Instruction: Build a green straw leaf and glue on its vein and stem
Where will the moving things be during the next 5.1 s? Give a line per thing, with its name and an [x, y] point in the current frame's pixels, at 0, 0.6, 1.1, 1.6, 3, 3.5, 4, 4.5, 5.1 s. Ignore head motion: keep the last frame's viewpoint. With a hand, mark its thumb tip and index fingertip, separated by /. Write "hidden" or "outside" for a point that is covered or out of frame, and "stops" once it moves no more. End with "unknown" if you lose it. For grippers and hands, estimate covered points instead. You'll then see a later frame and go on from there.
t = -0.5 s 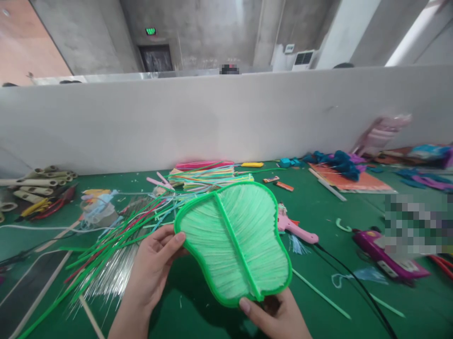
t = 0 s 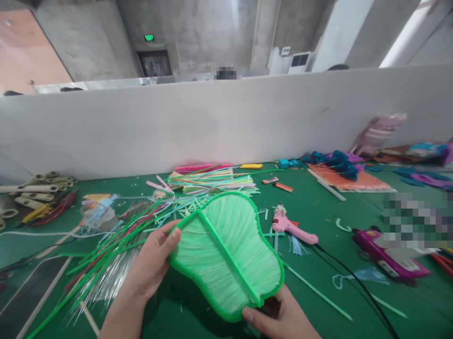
green straw leaf: [228, 256] [226, 266] [233, 269] [225, 249] [212, 227] [203, 218] [204, 221] [204, 222] [201, 215]
left hand: [188, 227]/[192, 220] [195, 228]/[191, 228] [199, 240]/[195, 233] [188, 215]/[189, 208] [206, 234]/[203, 222] [208, 245]/[203, 226] [212, 254]/[206, 235] [207, 243]/[199, 224] [219, 257]/[215, 241]
right hand: [245, 308]/[239, 274] [246, 319]/[237, 278] [247, 319]/[244, 278] unknown

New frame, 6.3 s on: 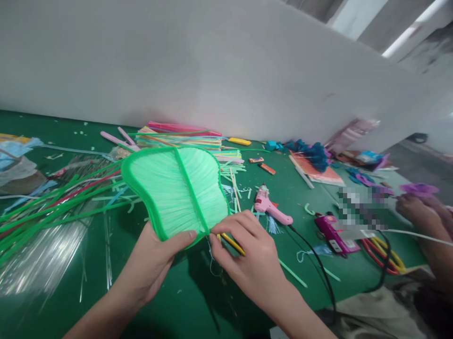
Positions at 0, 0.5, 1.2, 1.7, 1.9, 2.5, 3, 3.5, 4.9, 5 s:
green straw leaf: [183, 193] [177, 187] [171, 185] [184, 191] [185, 192] [194, 199] [208, 202] [222, 191] [210, 181] [206, 179]
left hand: [201, 227]/[191, 199] [198, 230]/[189, 218] [197, 229]/[182, 207] [201, 235]/[190, 212] [203, 237]/[193, 213] [172, 198]/[175, 193] [174, 204]/[191, 203] [189, 220]/[201, 213] [206, 222]/[191, 198] [205, 222]/[188, 198]
right hand: [216, 233]/[214, 237] [215, 237]/[214, 245] [212, 237]/[210, 240] [214, 239]/[213, 237] [216, 238]/[213, 239] [250, 240]/[253, 234] [205, 252]/[203, 249] [229, 235]/[223, 235] [214, 232]/[218, 245] [217, 229]/[221, 242]

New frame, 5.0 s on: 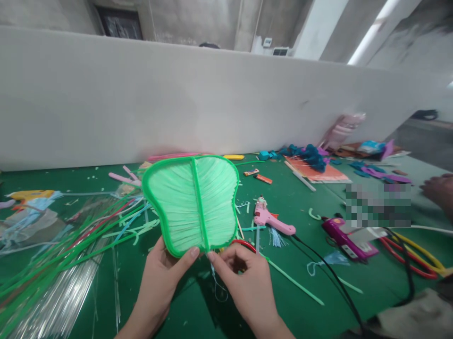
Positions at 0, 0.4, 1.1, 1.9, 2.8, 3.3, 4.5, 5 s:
green straw leaf: [196, 204] [191, 204] [189, 206] [198, 209] [203, 212] [208, 209] [204, 212] [201, 229]
left hand: [198, 246]/[184, 224] [198, 244]/[183, 228] [196, 244]/[179, 223] [200, 248]/[190, 229] [199, 245]/[192, 225] [178, 232]/[191, 235] [182, 232]/[191, 225] [173, 228]/[175, 224]
right hand: [210, 252]/[217, 264] [216, 251]/[211, 253] [213, 248]/[206, 251] [218, 244]/[209, 249] [212, 256]/[212, 233] [219, 248]/[215, 227] [211, 249]/[213, 239] [217, 272]/[217, 254]

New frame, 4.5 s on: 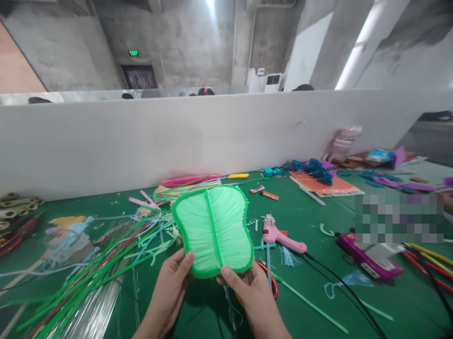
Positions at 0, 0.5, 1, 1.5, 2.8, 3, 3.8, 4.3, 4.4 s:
green straw leaf: [213, 230] [212, 247] [213, 258] [212, 272] [213, 290] [213, 290] [170, 248] [180, 244] [180, 246]
left hand: [195, 249]/[202, 243] [187, 246]/[188, 242] [179, 242]/[180, 239] [176, 239]/[179, 237] [181, 250]/[186, 247] [181, 249]/[185, 247] [141, 250]/[181, 237] [161, 243]/[172, 236] [162, 244]/[173, 238]
right hand: [221, 265]/[223, 256] [228, 287]/[228, 272] [235, 297]/[231, 279] [240, 281]/[231, 263] [241, 287]/[239, 268] [242, 288]/[239, 269] outside/[163, 279] [216, 261]/[222, 234] [216, 259]/[217, 239]

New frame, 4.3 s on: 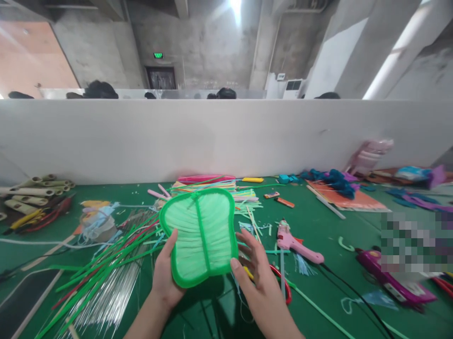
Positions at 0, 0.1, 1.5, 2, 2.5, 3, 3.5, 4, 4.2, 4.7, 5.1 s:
green straw leaf: [200, 235] [200, 237] hidden [219, 263] [215, 270] [223, 266] [216, 265] [219, 276] [217, 274] [214, 270] [209, 242]
left hand: [183, 232]/[195, 227] [183, 233]/[194, 229] [204, 237]/[204, 227] [189, 228]/[189, 224] [151, 240]/[147, 232] [150, 235]/[146, 233] [183, 241]/[186, 240] [190, 248]/[187, 243] [192, 244]/[189, 245] [192, 247]/[188, 239] [187, 241]/[187, 234]

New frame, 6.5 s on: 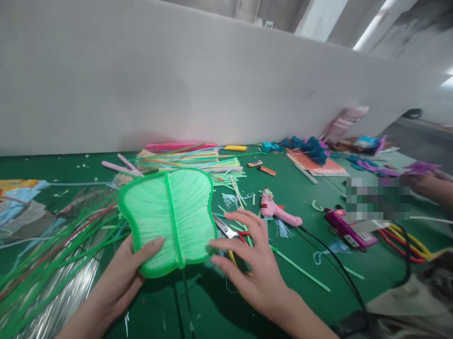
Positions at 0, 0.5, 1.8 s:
green straw leaf: [171, 220] [182, 229] [175, 227]
left hand: [167, 235]/[162, 217] [174, 244]/[169, 223] [171, 242]/[167, 228]
right hand: [222, 252]/[213, 250] [220, 270]/[213, 270] [222, 261]/[216, 259]

